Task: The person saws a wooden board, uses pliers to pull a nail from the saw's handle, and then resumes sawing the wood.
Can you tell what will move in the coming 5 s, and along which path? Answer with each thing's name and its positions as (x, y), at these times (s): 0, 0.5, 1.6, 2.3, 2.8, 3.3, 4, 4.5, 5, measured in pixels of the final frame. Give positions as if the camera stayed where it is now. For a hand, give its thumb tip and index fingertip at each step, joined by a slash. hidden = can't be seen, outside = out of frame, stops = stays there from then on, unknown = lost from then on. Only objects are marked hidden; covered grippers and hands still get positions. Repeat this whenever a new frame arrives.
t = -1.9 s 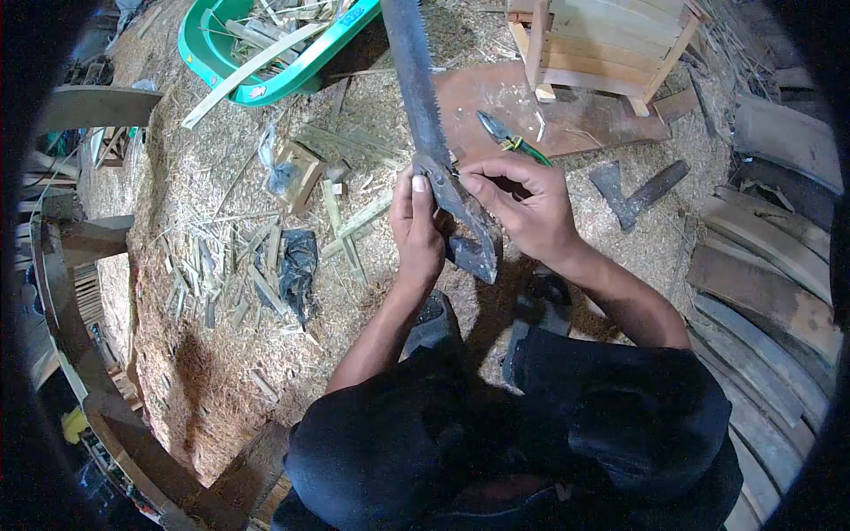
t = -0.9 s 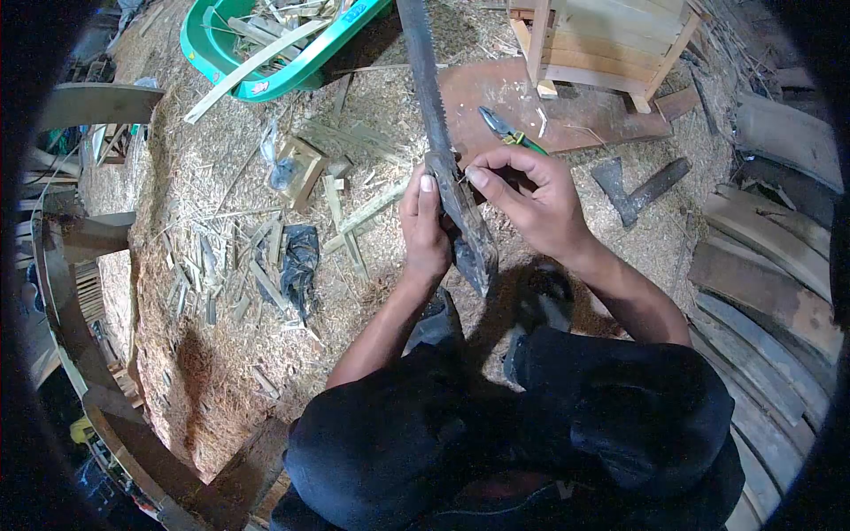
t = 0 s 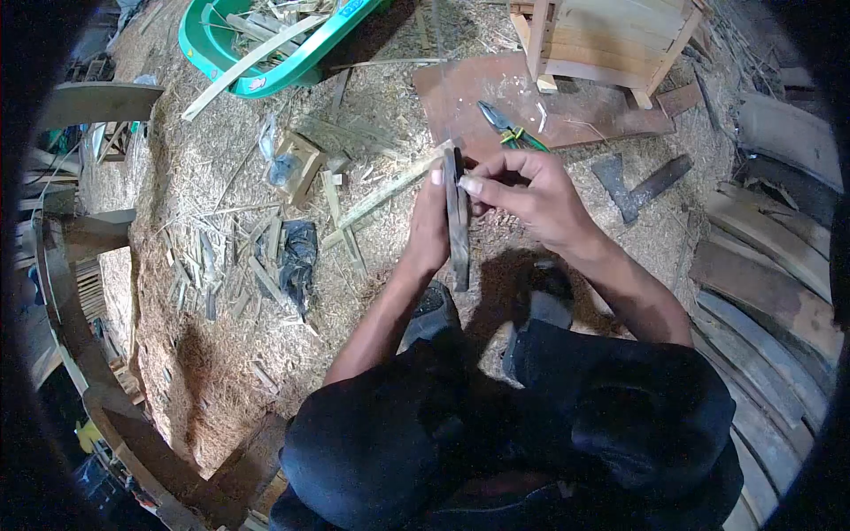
hand saw with dark handle: (449, 146) (408, 137) (387, 128) (413, 133) (452, 130) (454, 134) (457, 135) (458, 139) (451, 146)
green and yellow handled pliers: (511, 133) (510, 136) (480, 194) (504, 128) stops
small thin nail: (460, 185) hidden hidden hidden (460, 173) (467, 182) (468, 172) (470, 169) (471, 164)
left hand: (434, 170)/(467, 175) (393, 147)/(430, 170) (378, 144)/(420, 159) (398, 140)/(432, 170) (430, 147)/(465, 175) (418, 147)/(469, 184) (438, 152)/(474, 170) (442, 155)/(457, 170) (439, 161)/(456, 187)
right hand: (475, 185)/(469, 187) (511, 150)/(526, 125) (485, 209)/(475, 207) (504, 142)/(511, 116) (472, 175)/(478, 166) (479, 182)/(486, 179) (481, 175)/(486, 173) (482, 174)/(485, 165) (484, 165)/(488, 158)

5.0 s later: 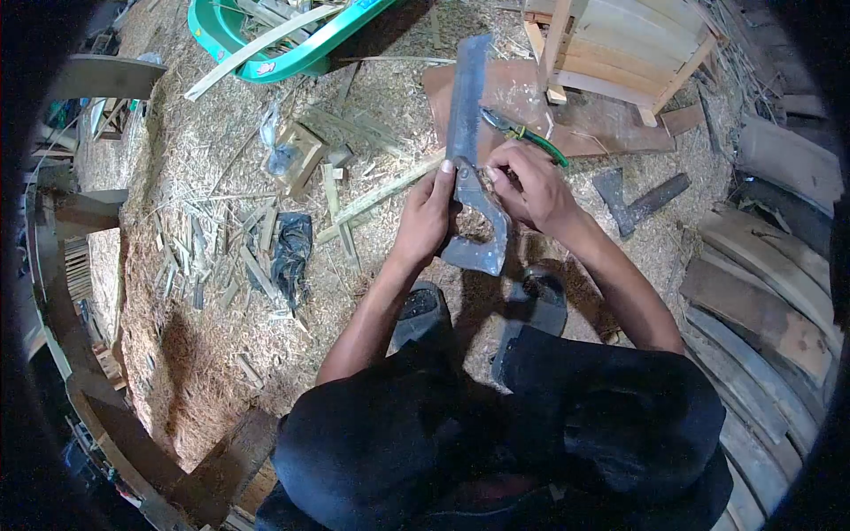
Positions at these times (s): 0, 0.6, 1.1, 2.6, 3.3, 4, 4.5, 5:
hand saw with dark handle: (461, 149) (354, 152) (251, 202) (237, 185) (411, 120) (422, 131) (433, 133) (431, 125)
small thin nail: (481, 169) (424, 166) hidden hidden hidden hidden hidden hidden
small thin nail: hidden hidden hidden hidden (446, 163) (448, 191) (441, 181) (433, 172)
left hand: (449, 163)/(463, 191) (362, 180)/(354, 193) (250, 219)/(283, 220) (240, 215)/(277, 214) (382, 147)/(442, 152) (395, 149)/(455, 177) (391, 160)/(464, 153) (401, 152)/(464, 152)
right hand: (494, 171)/(498, 164) (438, 168)/(436, 158) (284, 153)/(279, 149) (275, 186)/(277, 183) (476, 176)/(466, 154) (470, 193)/(472, 180) (462, 186)/(465, 174) (457, 177)/(455, 160)

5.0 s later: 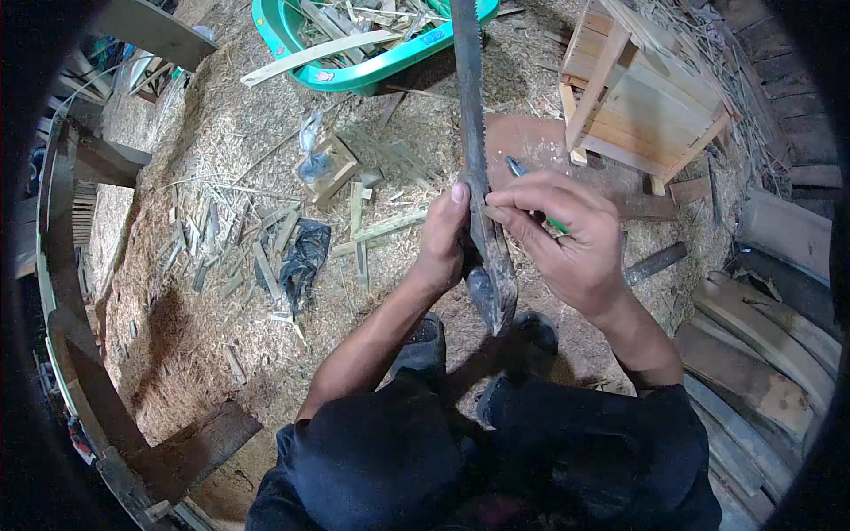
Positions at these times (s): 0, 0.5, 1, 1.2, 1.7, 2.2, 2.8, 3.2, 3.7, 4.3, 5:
hand saw with dark handle: (475, 166) (475, 164) (445, 165) (435, 161) (440, 158) (452, 161) (454, 163) (452, 163) (466, 165) stops
green and yellow handled pliers: (523, 174) (523, 174) (523, 174) (532, 187) (528, 191) (524, 190) (513, 201) (530, 191) (537, 190) (526, 195) (537, 208)
left hand: (447, 184)/(497, 196) (449, 186)/(492, 202) (436, 180)/(462, 203) (431, 179)/(446, 197) (439, 185)/(443, 205) (451, 190)/(449, 212) (450, 191)/(449, 216) (444, 189)/(451, 211) (466, 201)/(467, 212) (477, 200)/(480, 197) (463, 206)/(468, 217)
right hand: (501, 213)/(502, 199) (498, 206)/(500, 194) (517, 181)/(531, 138) (530, 208)/(547, 172) (537, 198)/(525, 196) (514, 218)/(523, 175) (518, 219)/(523, 175) (526, 217)/(533, 177) (501, 204)/(528, 178) (501, 204)/(527, 182) (516, 237)/(523, 198)

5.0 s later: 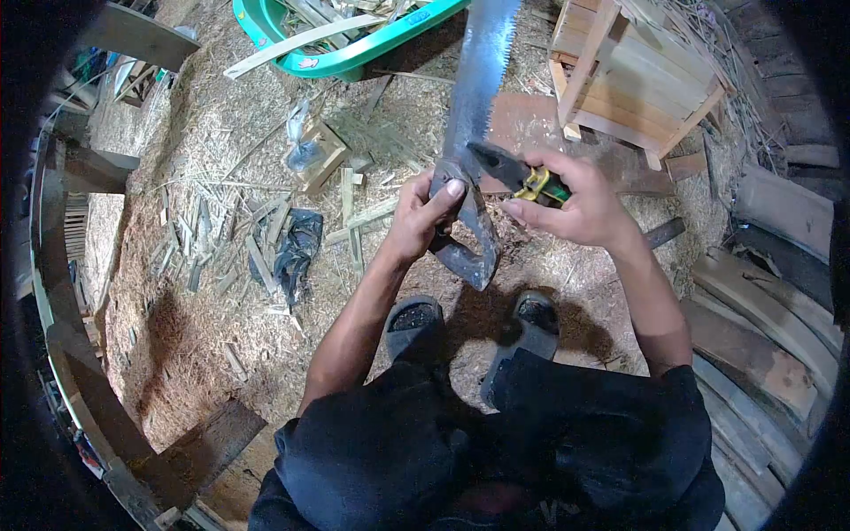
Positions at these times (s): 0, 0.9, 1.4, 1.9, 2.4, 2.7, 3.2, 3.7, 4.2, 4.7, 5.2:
hand saw with dark handle: (462, 143) (462, 147) (455, 149) (437, 136) (431, 148) (444, 141) (441, 139) stops
green and yellow handled pliers: (533, 182) (530, 191) (540, 193) (517, 178) (522, 174) (517, 203) (516, 201) (512, 205) (514, 204) (514, 211) (518, 209)
left hand: (456, 183)/(462, 194) (459, 185)/(462, 197) (448, 181)/(455, 198) (445, 167)/(451, 172) (427, 163)/(439, 179) (435, 159)/(443, 181) (434, 156)/(443, 177) (427, 153)/(440, 168) (440, 158)/(444, 167) (434, 164)/(441, 171) (439, 159)/(443, 166)
right hand: (513, 212)/(517, 172) (514, 215)/(511, 173) (514, 210)/(522, 177) (493, 198)/(517, 160) (514, 190)/(516, 163) (535, 221)/(516, 184) (538, 219)/(513, 176) (529, 228)/(511, 181) (532, 227)/(513, 178) (527, 236)/(511, 188) (535, 235)/(519, 187)

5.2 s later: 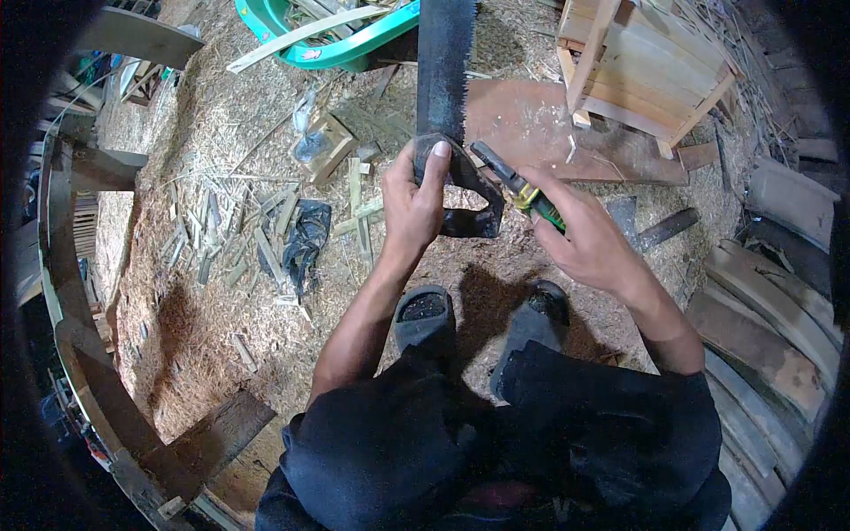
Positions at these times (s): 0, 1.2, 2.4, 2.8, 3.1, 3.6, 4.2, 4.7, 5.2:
hand saw with dark handle: (440, 122) (442, 121) (438, 131) (441, 132) (444, 132) (438, 133) (437, 138) (446, 149) (447, 142)
green and yellow handled pliers: (525, 195) (521, 196) (544, 204) (541, 203) (538, 202) (531, 205) (531, 215) (540, 225) (537, 197)
left hand: (443, 145)/(448, 152) (444, 149)/(445, 154) (435, 150)/(450, 166) (437, 152)/(453, 165) (437, 153)/(455, 165) (435, 152)/(447, 169) (435, 165)/(448, 170) (440, 177)/(446, 180) (425, 152)/(456, 173)
right hand: (542, 221)/(525, 172) (521, 214)/(518, 175) (545, 223)/(535, 184) (539, 225)/(537, 180) (537, 224)/(534, 177) (532, 226)/(522, 177) (524, 234)/(519, 186) (533, 242)/(522, 211) (528, 223)/(532, 167)

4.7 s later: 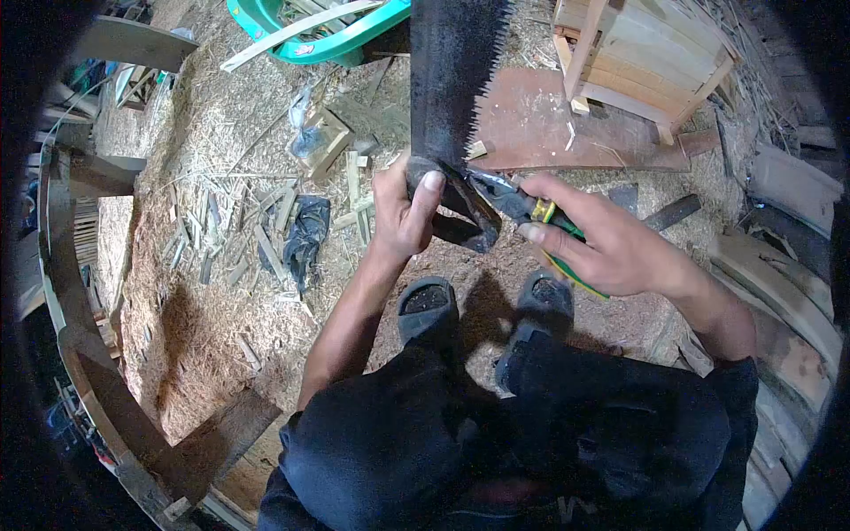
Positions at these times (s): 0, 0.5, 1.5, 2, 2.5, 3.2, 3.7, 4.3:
hand saw with dark handle: (441, 137) (443, 131) (468, 135) (448, 127) (462, 132) (466, 132) (473, 145) (478, 155)
green and yellow handled pliers: (539, 211) (536, 183) (525, 156) (534, 168) (526, 179) (537, 173) (532, 175) (526, 180)
left hand: (436, 165)/(442, 168) (421, 141)/(453, 162) (445, 141)/(483, 162) (428, 132)/(461, 154) (441, 143)/(472, 178) (438, 146)/(466, 175) (440, 156)/(473, 187) (451, 158)/(477, 196)
right hand: (532, 228)/(521, 198) (528, 209)/(530, 152) (494, 180)/(498, 140) (505, 180)/(505, 138) (512, 194)/(511, 160) (515, 186)/(519, 155) (508, 199)/(504, 165) (508, 202)/(508, 164)

